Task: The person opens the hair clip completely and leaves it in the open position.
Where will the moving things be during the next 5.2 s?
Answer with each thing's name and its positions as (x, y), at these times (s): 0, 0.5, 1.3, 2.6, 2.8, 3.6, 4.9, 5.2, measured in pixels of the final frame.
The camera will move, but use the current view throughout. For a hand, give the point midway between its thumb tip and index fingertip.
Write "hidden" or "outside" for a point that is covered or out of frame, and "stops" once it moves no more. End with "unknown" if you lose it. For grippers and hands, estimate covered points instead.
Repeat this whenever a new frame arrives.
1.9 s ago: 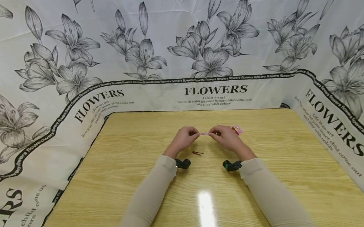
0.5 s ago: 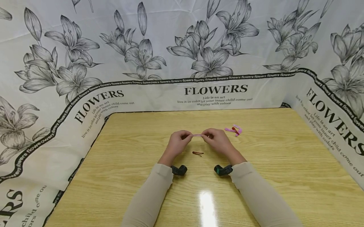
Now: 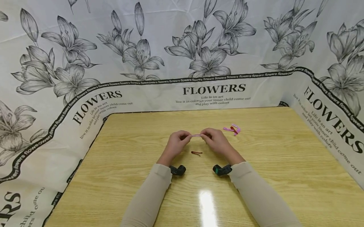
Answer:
light pink hair clip: (196, 136) (196, 136) (195, 137) (194, 142) (195, 142) (195, 146) stops
left hand: (198, 136) (197, 136) (196, 136) (196, 140) (196, 141) (197, 144) stops
right hand: (205, 135) (206, 136) (205, 136) (204, 142) (205, 143) (205, 146) stops

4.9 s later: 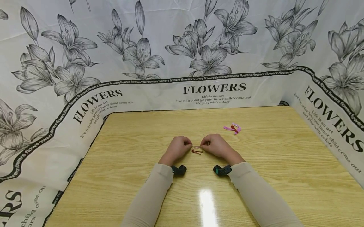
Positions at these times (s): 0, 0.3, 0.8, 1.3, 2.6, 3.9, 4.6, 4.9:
left hand: (198, 145) (198, 145) (198, 145) (198, 144) (208, 137) (220, 131) (225, 130) (226, 130)
right hand: (206, 146) (205, 146) (206, 147) (205, 146) (215, 139) (232, 131) (237, 129) (237, 128)

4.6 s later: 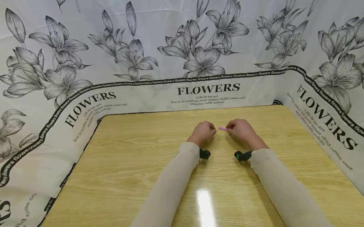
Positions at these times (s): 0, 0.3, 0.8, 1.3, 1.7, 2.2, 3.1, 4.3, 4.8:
pink hair clip: (224, 129) (224, 129) (224, 129) (224, 129) (223, 129) (224, 129) (224, 130) (218, 124) (214, 124)
left hand: (220, 131) (220, 130) (220, 130) (222, 128) (223, 127) (224, 128) (223, 130) (220, 124) (215, 124)
right hand: (232, 129) (232, 128) (233, 129) (233, 129) (232, 129) (232, 130) (232, 130) (229, 125) (224, 124)

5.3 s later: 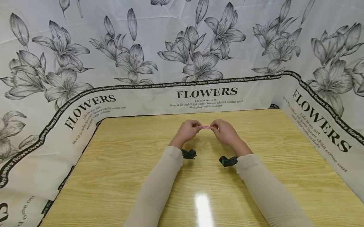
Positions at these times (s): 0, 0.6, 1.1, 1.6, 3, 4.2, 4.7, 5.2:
pink hair clip: (206, 127) (198, 129) (193, 131) (191, 134) (189, 136) (190, 137) stops
left hand: (208, 127) (200, 129) (196, 131) (192, 134) (191, 135) stops
right hand: (216, 128) (208, 129) (204, 132) (200, 134) (199, 136) stops

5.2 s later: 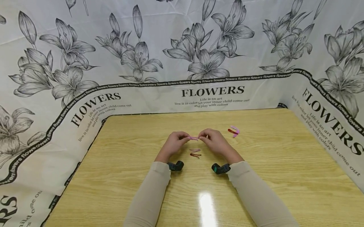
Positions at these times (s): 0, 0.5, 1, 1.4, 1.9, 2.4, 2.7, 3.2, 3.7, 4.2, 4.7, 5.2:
pink hair clip: (195, 138) (195, 140) (195, 141) (195, 142) (195, 143) stops
left hand: (196, 137) (197, 139) (197, 141) (197, 142) (197, 143) stops

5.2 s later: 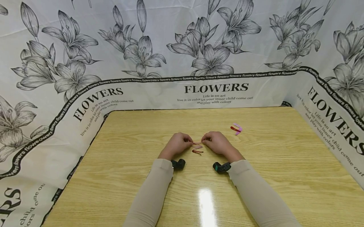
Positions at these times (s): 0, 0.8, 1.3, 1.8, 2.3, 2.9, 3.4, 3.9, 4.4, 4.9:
left hand: (199, 143) (199, 142) (200, 139) (207, 135) (215, 134) (223, 133) (226, 132) (229, 131) (231, 130) (234, 128)
right hand: (207, 141) (207, 141) (207, 139) (211, 135) (219, 133) (229, 130) (237, 129) (241, 129) (245, 129) (247, 130)

